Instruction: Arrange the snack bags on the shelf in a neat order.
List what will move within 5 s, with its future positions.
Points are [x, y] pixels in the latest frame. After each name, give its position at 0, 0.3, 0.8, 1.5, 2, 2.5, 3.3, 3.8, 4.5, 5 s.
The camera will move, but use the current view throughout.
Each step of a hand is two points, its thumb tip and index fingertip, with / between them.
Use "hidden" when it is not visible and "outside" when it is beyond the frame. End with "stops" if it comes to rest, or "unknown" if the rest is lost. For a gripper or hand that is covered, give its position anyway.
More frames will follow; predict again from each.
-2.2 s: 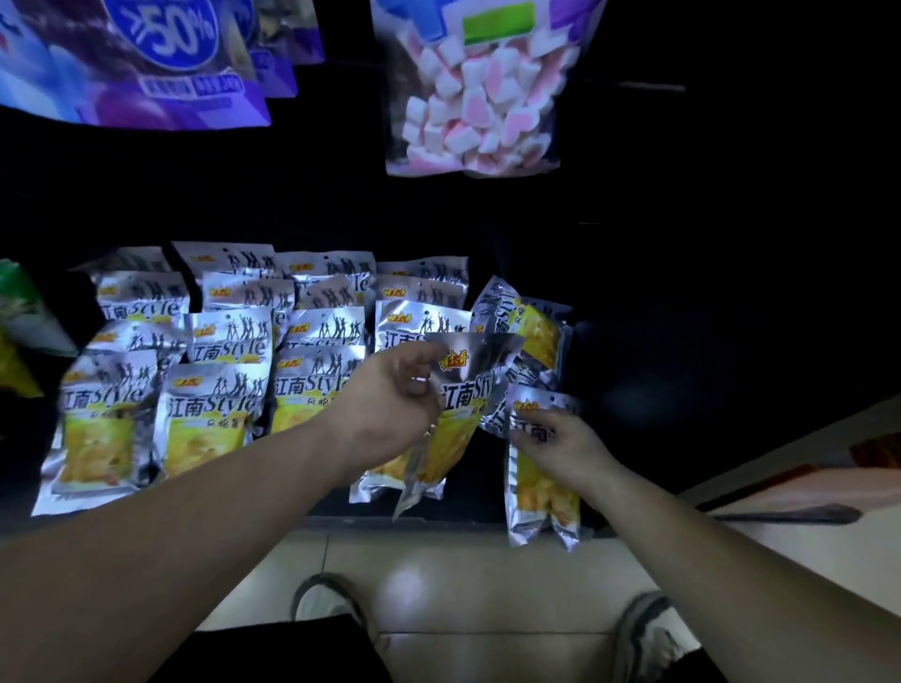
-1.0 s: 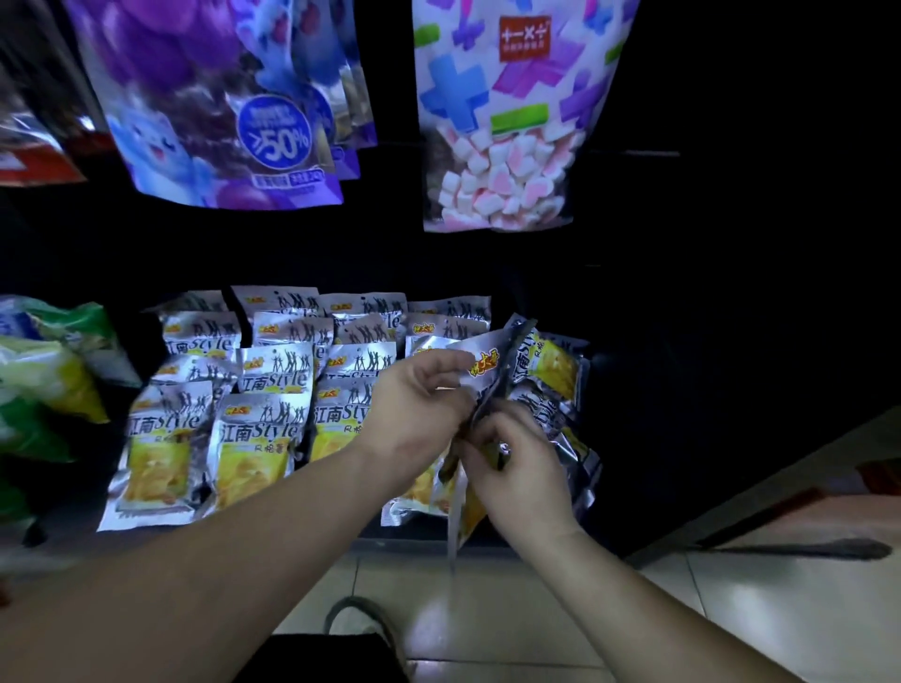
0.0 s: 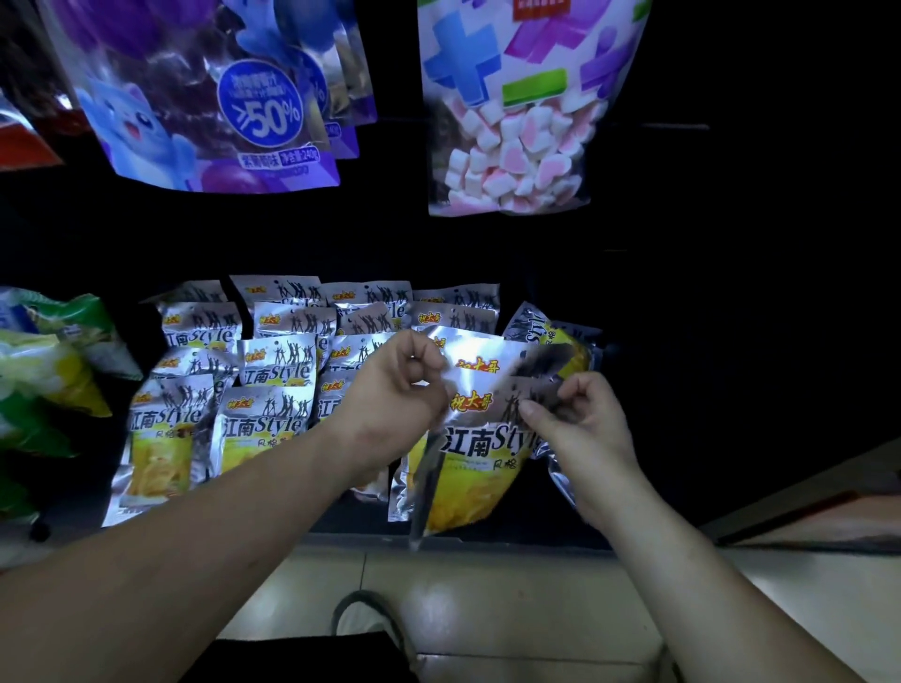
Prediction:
silver and yellow snack bag: [472, 373] [473, 376] [436, 467] [416, 490] [411, 478] [415, 479] [402, 473] [418, 469] [417, 484] [417, 494]
silver and yellow snack bag: [476, 458] [478, 459] [484, 462] [468, 473] [461, 450] [463, 446] [443, 445] [456, 409] [436, 479] [452, 496]
silver and yellow snack bag: [560, 472] [560, 472] [560, 472] [560, 472] [556, 405] [558, 366] [542, 478] [528, 453] [532, 457] [526, 450]
left hand: [443, 385]/[435, 374] [440, 382]/[436, 379] [465, 387]/[471, 375] [439, 394]/[459, 401] [432, 392]/[454, 398] [440, 382]/[433, 383] [442, 372]/[432, 345] [455, 382]/[471, 342] [472, 394]/[472, 353] [470, 391]/[476, 361]
right hand: [525, 410]/[557, 401] [534, 408]/[574, 400] [548, 401]/[555, 390] [588, 428]/[599, 417] [506, 443]/[518, 430] [582, 409]/[583, 405] [569, 404]/[573, 392] [491, 403]/[563, 349] [535, 410]/[546, 384] [571, 399]/[578, 388]

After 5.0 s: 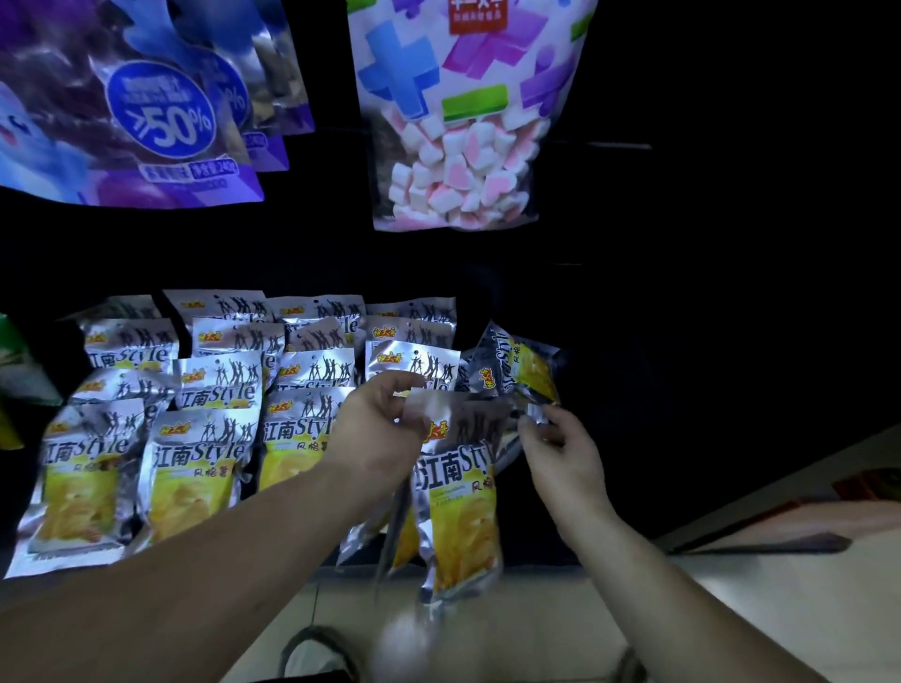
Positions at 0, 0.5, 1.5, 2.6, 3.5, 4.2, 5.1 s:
silver and yellow snack bag: [363, 528] [359, 492] [343, 494] [311, 511] hidden hidden hidden
silver and yellow snack bag: [401, 528] [383, 501] [371, 504] [341, 528] hidden hidden [497, 304]
silver and yellow snack bag: [459, 500] [434, 465] [420, 467] [399, 489] [458, 466] [520, 386] [501, 371]
silver and yellow snack bag: [521, 366] [516, 362] [524, 435] [529, 510] [541, 530] stops
silver and yellow snack bag: hidden hidden [535, 490] [561, 557] [585, 595] stops
left hand: [421, 414]/[426, 382] [393, 397]/[393, 366] [381, 402]/[373, 367] [361, 416]/[357, 373] [428, 391]/[421, 345] [456, 330]/[476, 328] [454, 331]/[460, 314]
right hand: [525, 418]/[533, 406] [468, 414]/[471, 365] [466, 431]/[468, 395] [462, 462]/[467, 448] [481, 390]/[489, 369] [549, 334]/[569, 315] [497, 394]/[506, 362]

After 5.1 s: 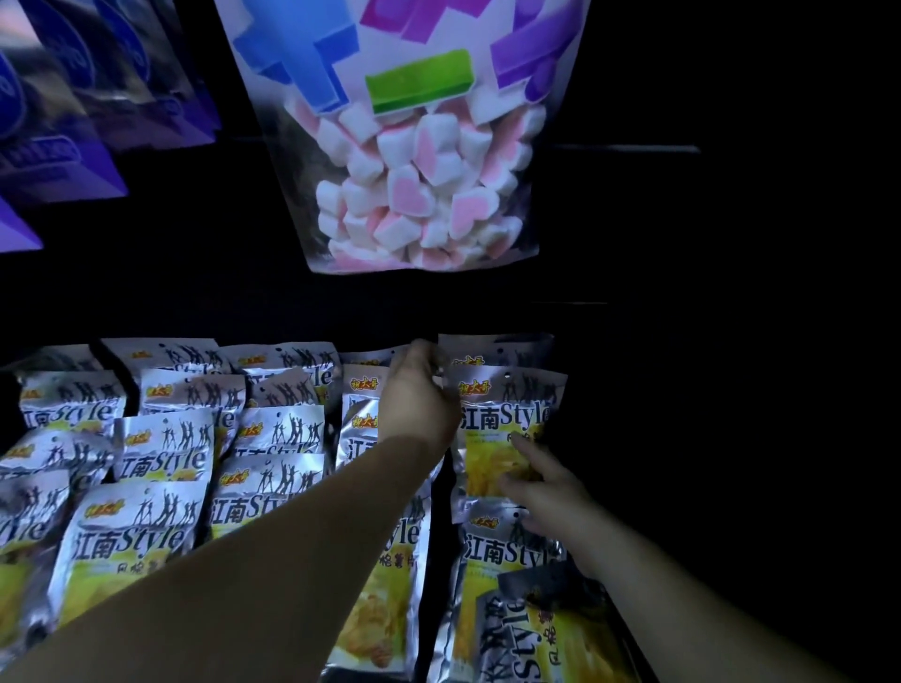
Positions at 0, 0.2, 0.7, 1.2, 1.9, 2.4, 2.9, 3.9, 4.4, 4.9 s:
silver and yellow snack bag: [501, 439] [497, 435] [505, 392] stops
silver and yellow snack bag: [486, 577] [486, 577] [494, 594] [510, 572] [498, 607] [518, 648] [502, 527] [512, 575] stops
silver and yellow snack bag: [552, 641] [552, 641] [552, 641] [542, 655] [551, 622] [565, 621] [543, 620] [528, 614] [530, 616] [521, 611]
left hand: [440, 389]/[447, 369] [464, 464]/[481, 436] [474, 577]/[467, 566] [496, 627]/[503, 623] [475, 649]/[461, 570] [508, 625]/[497, 614] [467, 523]/[458, 517] [494, 613]/[459, 596] [473, 607]/[469, 575] [478, 661]/[453, 653]
right hand: [495, 472]/[508, 426] [488, 470]/[497, 430] [508, 566]/[514, 551] [529, 629]/[531, 573] outside/[524, 609] [556, 655]/[548, 610] [527, 592]/[529, 585] [554, 595]/[537, 542] [537, 603]/[536, 558] [532, 604]/[533, 595]

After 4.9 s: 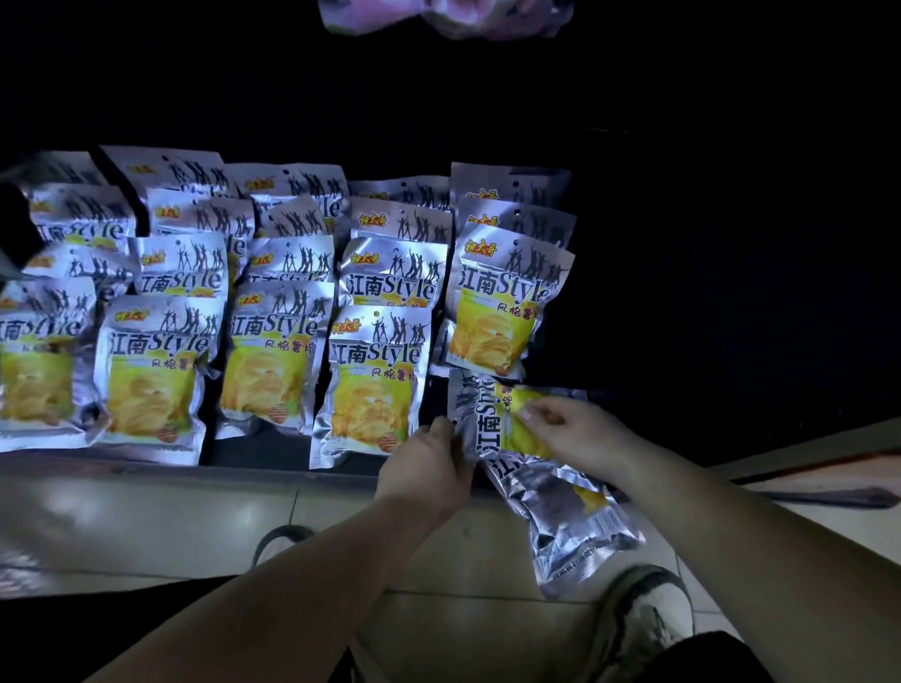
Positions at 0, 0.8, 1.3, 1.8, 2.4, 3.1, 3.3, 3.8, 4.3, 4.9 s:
silver and yellow snack bag: [510, 420] [556, 417] [547, 390] [509, 343] [531, 304] stops
silver and yellow snack bag: [567, 521] [567, 521] [567, 521] [567, 521] [518, 565] [542, 595] [509, 635] [505, 419] [505, 401] [486, 393]
left hand: [470, 448]/[449, 443] [496, 400]/[492, 401] [482, 365]/[461, 368] [471, 334]/[454, 318] [457, 558]/[453, 553] [475, 601]/[485, 588] [486, 572]/[504, 583] [456, 362]/[458, 369] [454, 366]/[434, 372] [515, 455]/[481, 402]
right hand: [521, 406]/[521, 407] [543, 385]/[559, 340] [555, 333]/[571, 323] [492, 399]/[513, 352] [483, 477]/[515, 514] [505, 526]/[517, 531] [501, 545]/[512, 445] [531, 385]/[539, 364] [542, 363]/[538, 356] [516, 399]/[519, 409]

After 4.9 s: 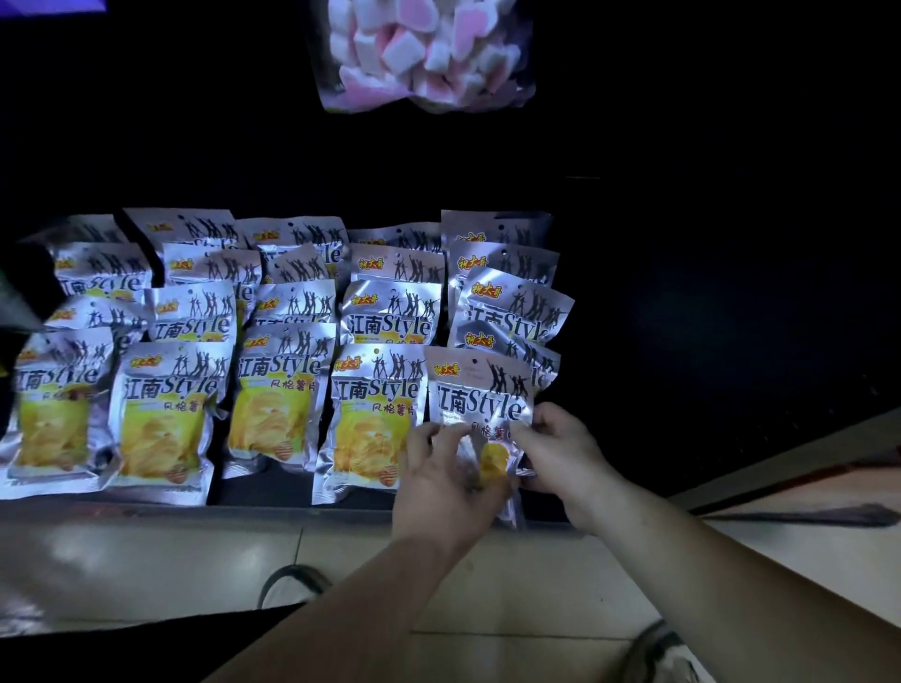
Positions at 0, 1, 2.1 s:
silver and yellow snack bag: [479, 423] [493, 416] [502, 421]
left hand: [511, 482]/[476, 431] [464, 446]/[449, 443] [473, 485]/[461, 460]
right hand: [510, 428]/[512, 437] [521, 465]/[534, 451] [498, 459]/[503, 430]

